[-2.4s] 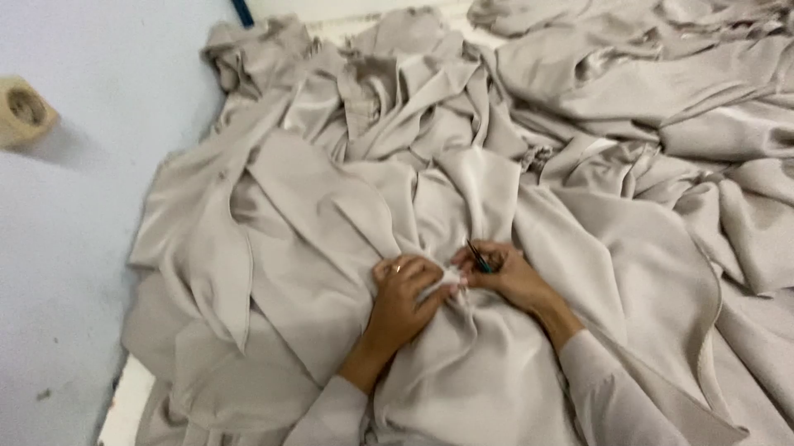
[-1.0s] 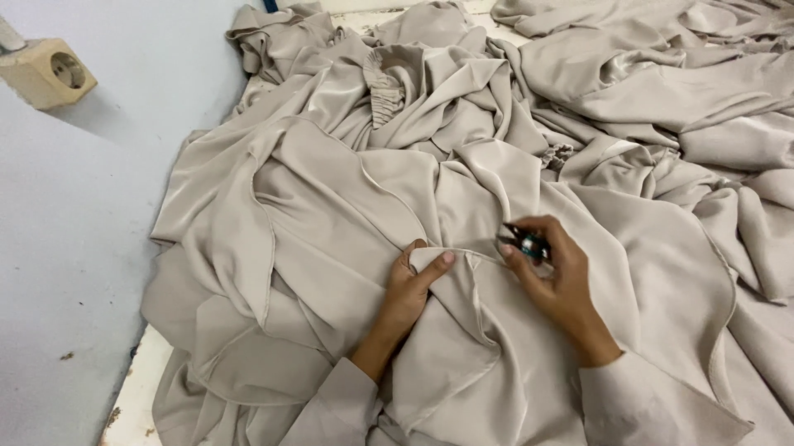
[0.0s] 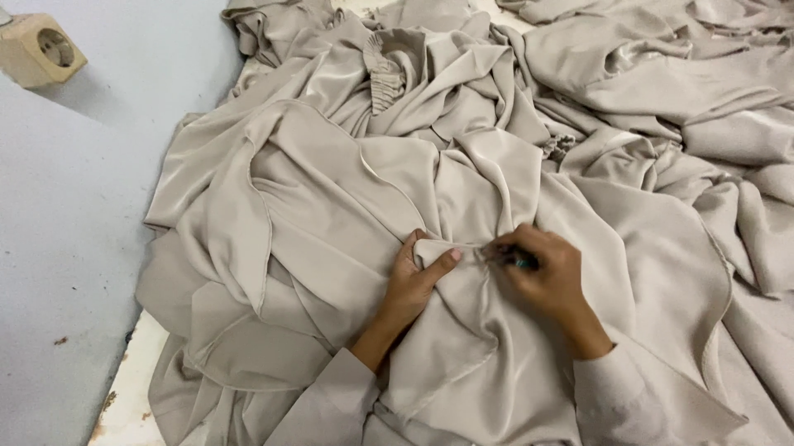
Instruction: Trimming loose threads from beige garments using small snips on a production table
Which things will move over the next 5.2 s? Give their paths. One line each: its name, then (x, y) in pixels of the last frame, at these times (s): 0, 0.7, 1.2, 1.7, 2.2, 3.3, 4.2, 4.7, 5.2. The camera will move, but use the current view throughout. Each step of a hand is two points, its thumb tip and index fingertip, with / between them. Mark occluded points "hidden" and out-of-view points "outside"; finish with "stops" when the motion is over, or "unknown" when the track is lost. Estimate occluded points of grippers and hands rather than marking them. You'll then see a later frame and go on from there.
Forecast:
small black and teal thread snips: (515, 256) (542, 252) (531, 321) (545, 289) (531, 249) (492, 271) (505, 287) (506, 297) (511, 296)
beige garment with elastic waistband: (459, 291) (465, 303) (456, 306) (466, 308) (460, 304) (465, 305) (457, 302) (454, 308) (453, 310)
left hand: (459, 248)/(435, 253) (409, 237)/(404, 258) (362, 228)/(361, 265) (474, 284)/(471, 271) (467, 261)/(476, 258) (466, 277)/(473, 272) (462, 277)/(467, 301) (459, 275)/(464, 299) (455, 275)/(462, 299)
right hand: (489, 261)/(491, 245) (547, 237)/(543, 239) (548, 300)/(548, 294) (492, 275)/(509, 269) (498, 256)/(525, 234) (499, 276)/(494, 263) (493, 285)/(511, 276) (495, 293)/(504, 287) (497, 289)/(505, 285)

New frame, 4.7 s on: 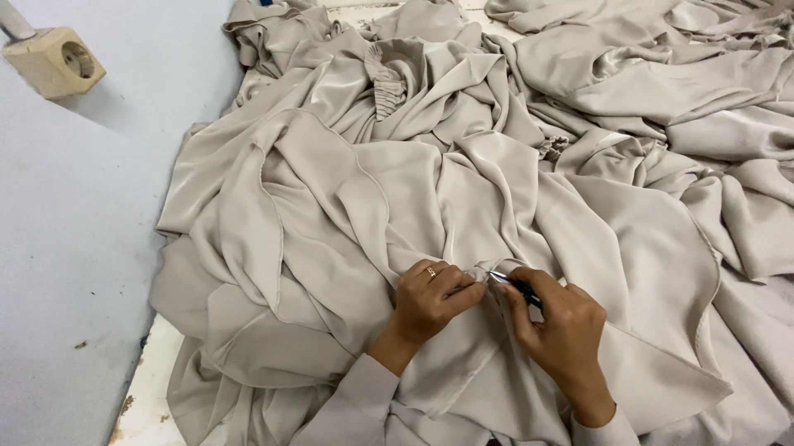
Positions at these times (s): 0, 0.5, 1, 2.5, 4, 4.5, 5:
small black and teal thread snips: (516, 286) (521, 285) (521, 284) (663, 250) hidden (679, 277) (726, 381)
beige garment with elastic waistband: (469, 297) (468, 299) (469, 298) (478, 261) (512, 285) (494, 301) (468, 290)
left hand: (472, 267)/(478, 288) (469, 266)/(475, 289) (468, 265)/(477, 287) (356, 240)/(312, 212) (200, 270)/(209, 269) (304, 283)/(279, 250) (254, 239)/(258, 251)
right hand: (506, 282)/(514, 278) (508, 279)/(514, 276) (511, 278)/(517, 277) (631, 242)/(630, 226) unknown

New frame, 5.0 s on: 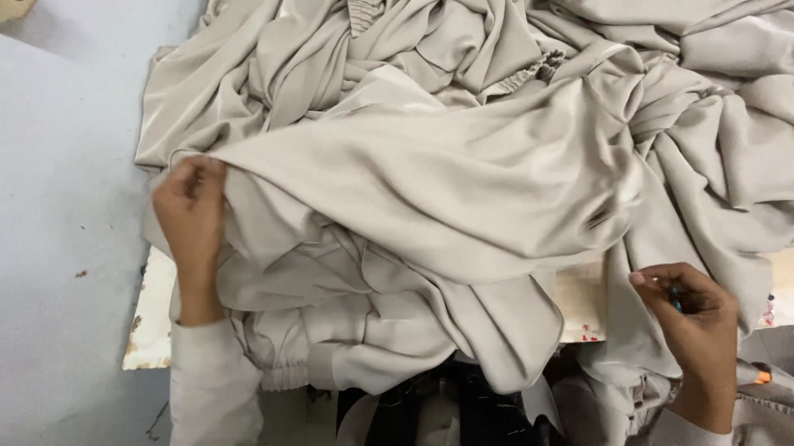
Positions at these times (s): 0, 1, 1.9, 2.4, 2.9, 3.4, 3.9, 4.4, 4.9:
small black and teal thread snips: (675, 297) (649, 247) (555, 227) (513, 218) (653, 121) outside (521, 241) (767, 233) (524, 186)
beige garment with elastic waistband: (440, 217) (451, 222) (473, 273) (442, 276) (499, 292) (472, 167) (469, 225) (484, 246) (470, 254)
left hand: (224, 169)/(229, 181) (367, 278)/(370, 267) (432, 272)/(433, 247) (423, 264)/(400, 199) (314, 157)/(340, 142) (196, 23)/outside (396, 277)/(391, 221) (324, 181)/(324, 182) (471, 238)/(452, 222)
right hand: (634, 280)/(640, 280) (604, 229)/(609, 226) (715, 272)/(727, 221) (488, 215)/(491, 203) unknown

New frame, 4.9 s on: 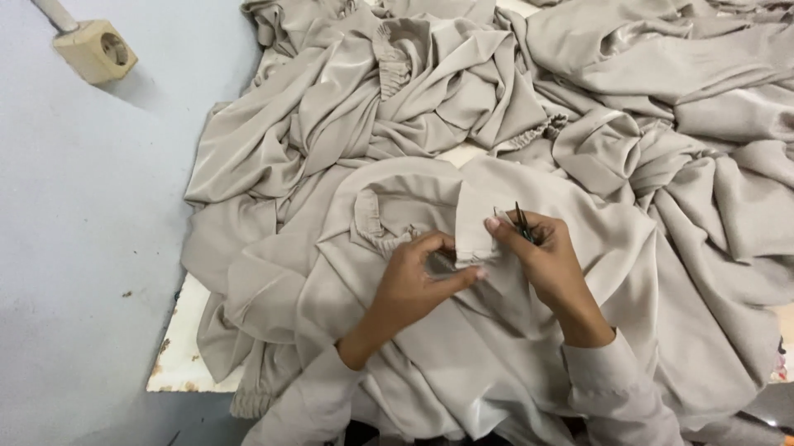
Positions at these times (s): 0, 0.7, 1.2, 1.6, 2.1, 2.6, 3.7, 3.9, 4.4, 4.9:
small black and teal thread snips: (526, 227) (555, 282) (539, 297) (553, 297) (686, 218) (656, 222) (537, 290) (535, 292) (520, 314) (539, 314)
left hand: (478, 269)/(462, 255) (486, 264)/(497, 266) (470, 277)/(499, 290) (478, 289)/(503, 299) (417, 261)/(390, 249) (434, 271)/(424, 247) (453, 287)/(449, 259) (454, 288)/(447, 258) (448, 277)/(442, 252) (452, 279)/(461, 272)
right hand: (485, 224)/(487, 234) (530, 286)/(545, 270) (519, 301)/(522, 296) (516, 319)/(517, 273) (649, 223)/(651, 224) (630, 225)/(630, 224) (526, 291)/(539, 271) (524, 289)/(536, 275) (511, 316)/(522, 299) (526, 317)/(540, 299)

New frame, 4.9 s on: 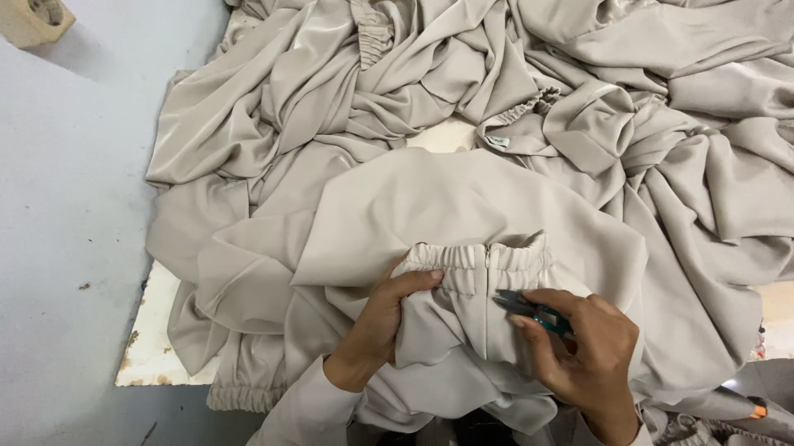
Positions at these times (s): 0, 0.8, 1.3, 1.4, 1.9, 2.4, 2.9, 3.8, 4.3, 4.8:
small black and teal thread snips: (531, 311) (532, 310) (532, 314) (537, 314) (520, 309) hidden hidden (572, 345) (532, 335) (512, 335)
left hand: (439, 273)/(449, 264) (438, 277)/(446, 267) (438, 275)/(438, 271) (439, 277)/(437, 272) (442, 291)/(432, 257) (418, 274)/(393, 250) (481, 328)/(481, 309) (464, 321)/(457, 285) (472, 326)/(461, 286) (494, 349)/(475, 295)
right hand: (518, 314)/(532, 295) (515, 312)/(526, 298) (518, 315)/(529, 301) (526, 315)/(534, 301) (512, 306)/(523, 295) (536, 261)/(532, 267) (523, 336)/(513, 334) (543, 340)/(555, 314) (516, 331)/(532, 322) (511, 332)/(517, 324)

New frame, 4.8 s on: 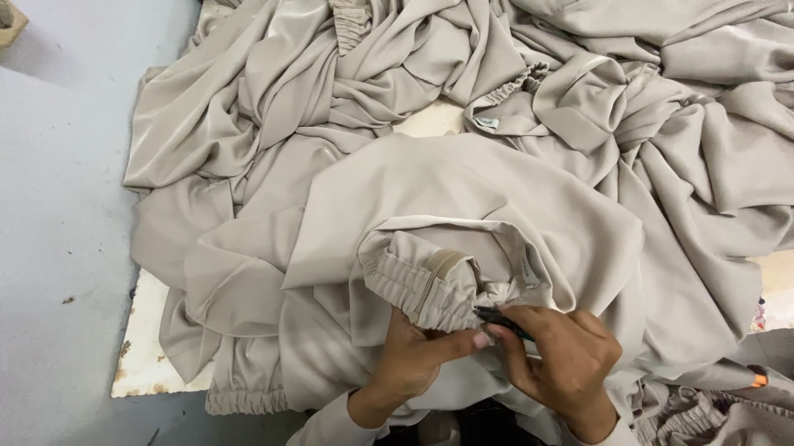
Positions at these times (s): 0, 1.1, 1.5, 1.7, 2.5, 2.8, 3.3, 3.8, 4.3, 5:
small black and teal thread snips: (504, 322) (529, 326) (532, 328) (545, 332) (556, 371) (553, 369) (527, 326) (527, 348) (559, 330) (553, 335)
left hand: (485, 337)/(465, 283) (471, 320)/(454, 271) (469, 322)/(454, 275) (473, 322)/(446, 274) (450, 316)/(441, 280) (456, 316)/(443, 288) (447, 305)/(438, 278) (449, 314)/(431, 262) (491, 324)/(477, 320) (474, 311)/(470, 298)
right hand: (502, 319)/(508, 311) (509, 328)/(536, 312) (513, 327)/(534, 315) (522, 335)/(547, 313) (517, 343)/(521, 334) (532, 341)/(522, 336) (507, 325)/(529, 310) (519, 335)/(514, 315) (527, 313)/(527, 299) (524, 336)/(523, 335)

